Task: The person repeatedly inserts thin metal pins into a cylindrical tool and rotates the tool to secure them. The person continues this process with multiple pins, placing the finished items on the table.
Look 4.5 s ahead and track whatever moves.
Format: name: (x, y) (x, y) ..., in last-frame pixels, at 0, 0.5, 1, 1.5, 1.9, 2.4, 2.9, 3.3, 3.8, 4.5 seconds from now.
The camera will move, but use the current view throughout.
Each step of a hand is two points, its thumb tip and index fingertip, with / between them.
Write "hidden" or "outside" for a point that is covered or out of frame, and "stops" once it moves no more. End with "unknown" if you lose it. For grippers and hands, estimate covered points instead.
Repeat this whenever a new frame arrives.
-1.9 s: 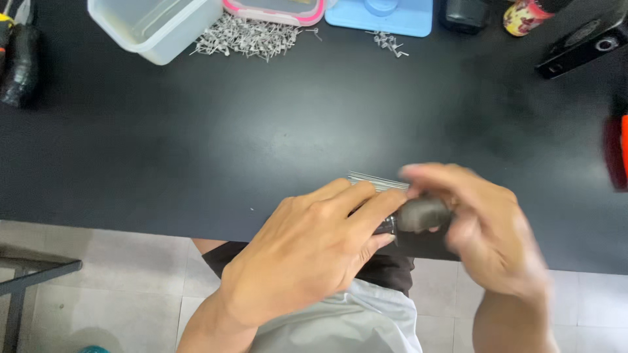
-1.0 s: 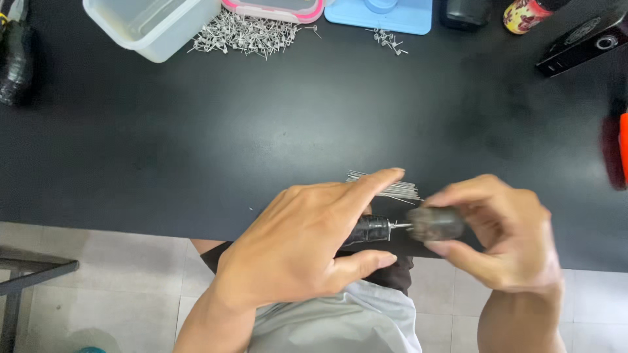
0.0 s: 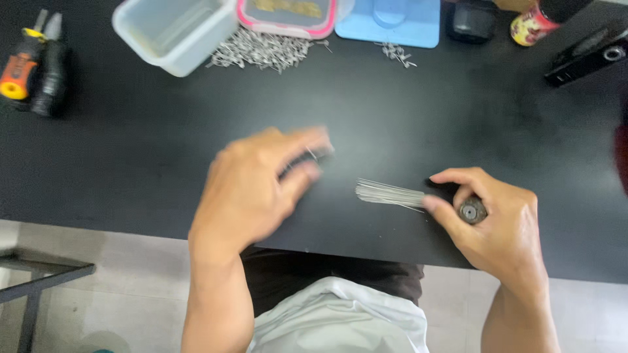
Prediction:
black taped mandrel tool with metal rod: (292, 167) (306, 177) (348, 235) (360, 255) (360, 258) (362, 241) (367, 234) (371, 235) (394, 253) (389, 240)
gray-brown cylindrical winding tool: (472, 210) (463, 216) (531, 218) (496, 228) (489, 227) (449, 222) (432, 237) (429, 238) (436, 250) (430, 232)
thin metal pin: hidden hidden (432, 229) (410, 255) (408, 256) (407, 213) (404, 199) (394, 199) (411, 262) (405, 254)
left hand: (318, 173)/(330, 136) (328, 187)/(326, 103) (370, 255)/(402, 213) (380, 285)/(420, 239) (380, 286)/(415, 250) (388, 267)/(406, 227) (393, 251)/(406, 213) (395, 255)/(401, 215) (397, 265)/(420, 209) (390, 251)/(407, 209)
right hand: (429, 196)/(440, 182) (420, 198)/(418, 202) (460, 207)/(468, 215) (434, 232)/(435, 232) (430, 232)/(432, 232) (467, 232)/(455, 213) (426, 257)/(447, 239) (424, 257)/(452, 232) (434, 269)/(436, 217) (431, 253)/(425, 204)

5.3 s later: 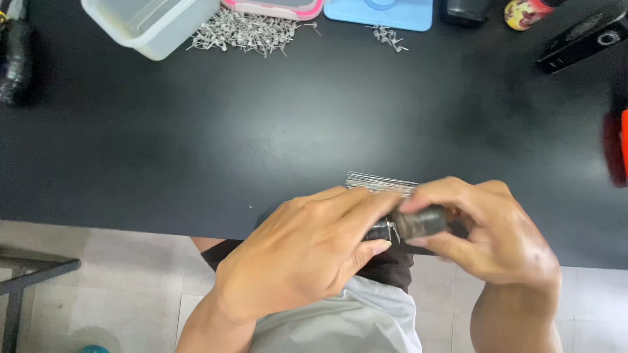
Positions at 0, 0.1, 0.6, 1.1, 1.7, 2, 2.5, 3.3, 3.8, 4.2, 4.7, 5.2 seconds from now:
black taped mandrel tool with metal rod: (377, 230) (379, 228) (360, 227) (345, 211) (266, 146) (306, 183) (346, 240) (349, 250) (349, 251) (350, 247) (361, 227) (366, 227)
gray-brown cylindrical winding tool: (421, 222) (416, 221) (468, 194) (469, 194) (451, 206) (461, 206) (502, 222) (474, 220) (472, 221) (455, 199) (442, 230) (426, 228)
thin metal pin: (394, 231) (393, 225) (388, 225) (372, 210) hidden hidden hidden hidden hidden hidden hidden hidden
thin metal pin: hidden hidden hidden hidden hidden hidden (408, 252) (396, 243) (395, 244) (398, 227) (400, 190) (395, 186)
left hand: (382, 244)/(391, 197) (382, 242)/(406, 168) (381, 249)/(394, 174) (363, 225)/(369, 203) (283, 154)/(261, 58) (331, 198)/(344, 139) (367, 264)/(402, 226) (369, 278)/(400, 248) (367, 279)/(397, 251) (371, 272)/(397, 244) (389, 247)/(397, 208) (389, 244)/(399, 205)
right hand: (414, 242)/(409, 208) (422, 222)/(426, 220) (445, 207)/(467, 181) (436, 175)/(443, 179) (402, 204)/(416, 176) (418, 187)/(416, 192) (436, 215)/(440, 219) (419, 222)/(418, 224) (417, 224)/(417, 226) (435, 226)/(433, 188) (423, 250)/(455, 220) (416, 240)/(443, 221)

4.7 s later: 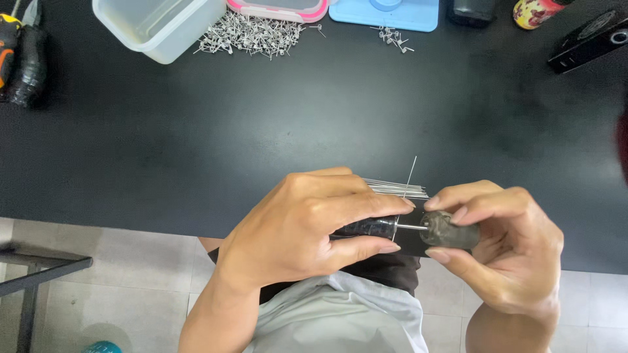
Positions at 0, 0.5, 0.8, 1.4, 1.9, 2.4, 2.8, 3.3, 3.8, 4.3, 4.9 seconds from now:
black taped mandrel tool with metal rod: (367, 227) (371, 227) (376, 231) (374, 224) (393, 236) (392, 231) (389, 229) (372, 225) (357, 213) (256, 137) (317, 188)
gray-brown cylindrical winding tool: (449, 230) (433, 229) (432, 232) (437, 226) (433, 226) (428, 219) (425, 221) (494, 188) (485, 194) (464, 206) (486, 199)
thin metal pin: (406, 190) (401, 186) (394, 186) (401, 221) (408, 250) (404, 236) (402, 225) (398, 223) (386, 211) hidden hidden
left hand: (395, 248)/(403, 208) (395, 244)/(405, 206) (398, 253)/(404, 214) (375, 240)/(434, 207) (394, 244)/(414, 197) (383, 237)/(411, 194) (387, 242)/(413, 162) (394, 246)/(405, 170) (373, 227)/(381, 203) (271, 149)/(254, 55) (344, 201)/(360, 164)
right hand: (430, 251)/(463, 221) (423, 241)/(450, 221) (426, 250)/(453, 221) (489, 212)/(424, 220) (438, 247)/(433, 196) (442, 207)/(433, 220) (433, 214)/(437, 227) (458, 188)/(478, 168) (448, 173)/(458, 178) (414, 204)/(433, 164) (437, 182)/(436, 186)

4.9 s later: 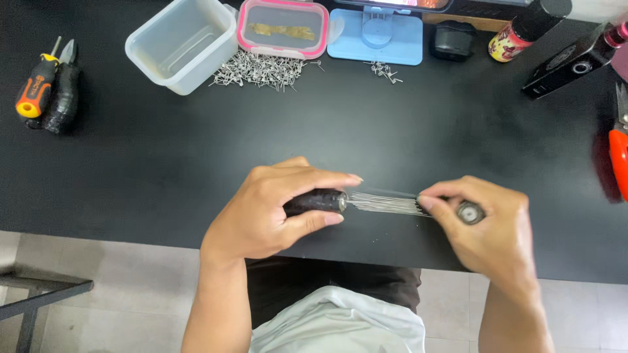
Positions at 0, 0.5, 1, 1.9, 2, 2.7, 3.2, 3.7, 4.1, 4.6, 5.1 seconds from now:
black taped mandrel tool with metal rod: (316, 202) (353, 253) (353, 257) (366, 237) (366, 236) (396, 254) (392, 248) (390, 240) (386, 236) (385, 239) (367, 239)
gray-brown cylindrical winding tool: (470, 212) (496, 235) (475, 228) (424, 239) (423, 237) (433, 244) (431, 242) (422, 230) (418, 224) (415, 233) (472, 207)
thin metal pin: (391, 192) (408, 268) (400, 256) (400, 200) (399, 199) (408, 254) (403, 263) (397, 247) (393, 234) (396, 235) (390, 236)
left hand: (340, 213)/(354, 180) (374, 277)/(408, 241) (375, 282)/(404, 252) (389, 254)/(399, 217) (390, 252)/(399, 216) (397, 259)/(415, 220) (394, 257)/(413, 206) (383, 247)/(409, 203) (379, 248)/(401, 208) (380, 248)/(401, 181) (387, 257)/(396, 193)
right hand: (426, 197)/(425, 200) (438, 240)/(439, 240) (422, 233)/(425, 235) (424, 258)/(438, 246) (422, 256)/(434, 245) (462, 234)/(432, 235) (435, 259)/(429, 211) (434, 225)/(429, 230) (447, 208)/(446, 248) (431, 220)/(450, 247) (448, 207)/(455, 195)

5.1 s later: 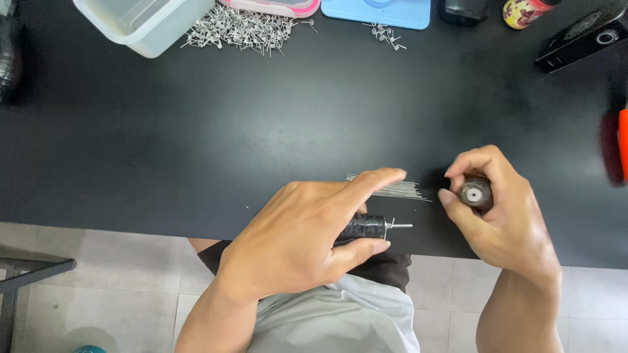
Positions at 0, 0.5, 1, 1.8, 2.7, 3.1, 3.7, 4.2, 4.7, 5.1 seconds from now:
black taped mandrel tool with metal rod: (364, 228) (345, 210) (239, 128) (313, 193) (349, 248) (349, 250) (359, 223) (364, 227) (391, 245) (387, 234)
gray-brown cylindrical winding tool: (476, 192) (477, 193) (471, 196) (495, 199) (485, 217) (481, 217) (440, 227) (424, 229) (433, 236) (426, 222)
thin metal pin: (390, 226) (377, 209) hidden hidden hidden hidden hidden hidden hidden hidden
thin metal pin: hidden hidden hidden (401, 183) (399, 247) (402, 240) (401, 184) (392, 186) (406, 252) (396, 232)
left hand: (386, 248)/(398, 178) (365, 221)/(371, 199) (258, 138)/(253, 55) (344, 207)/(360, 165) (370, 276)/(408, 242) (371, 277)/(401, 251) (386, 241)/(398, 203) (388, 247)/(397, 205) (394, 256)/(411, 213) (384, 238)/(407, 209)
right hand: (450, 191)/(458, 178) (439, 176)/(450, 181) (433, 179)/(441, 180) (435, 183)/(438, 188) (425, 221)/(426, 221) (425, 230)/(427, 215) (425, 248)/(454, 225) (418, 244)/(447, 225) (479, 224)/(429, 227) (455, 239)/(445, 220)

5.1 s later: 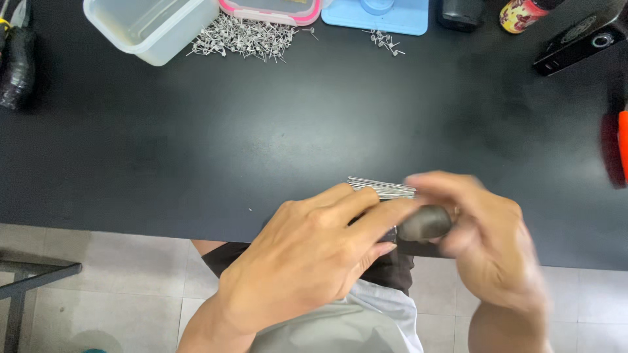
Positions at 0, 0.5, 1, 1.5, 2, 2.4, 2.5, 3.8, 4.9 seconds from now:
black taped mandrel tool with metal rod: (387, 235) (381, 231) (384, 231) (378, 232) (355, 226) (341, 212) (335, 208) (213, 160) (266, 206)
gray-brown cylindrical winding tool: (425, 224) (422, 222) (420, 220) (414, 223) (482, 196) (476, 196) (475, 197) (434, 201) (492, 208)
thin metal pin: (395, 233) (400, 249) (391, 229) (393, 226) (383, 223) (369, 210) (363, 206) hidden hidden
left hand: (384, 239)/(406, 211) (387, 245)/(404, 199) (377, 244)/(402, 198) (377, 247)/(398, 169) (379, 241)/(389, 187) (359, 224)/(362, 202) (355, 221)/(358, 198) (238, 157)/(239, 135) (289, 205)/(294, 190)
right hand: (453, 240)/(444, 221) (427, 233)/(413, 212) (458, 198)/(442, 239) (433, 220)/(435, 231) (443, 181)/(459, 172) (440, 177)/(448, 183) (439, 177)/(448, 184) (400, 186)/(400, 188) (452, 180)/(455, 163)

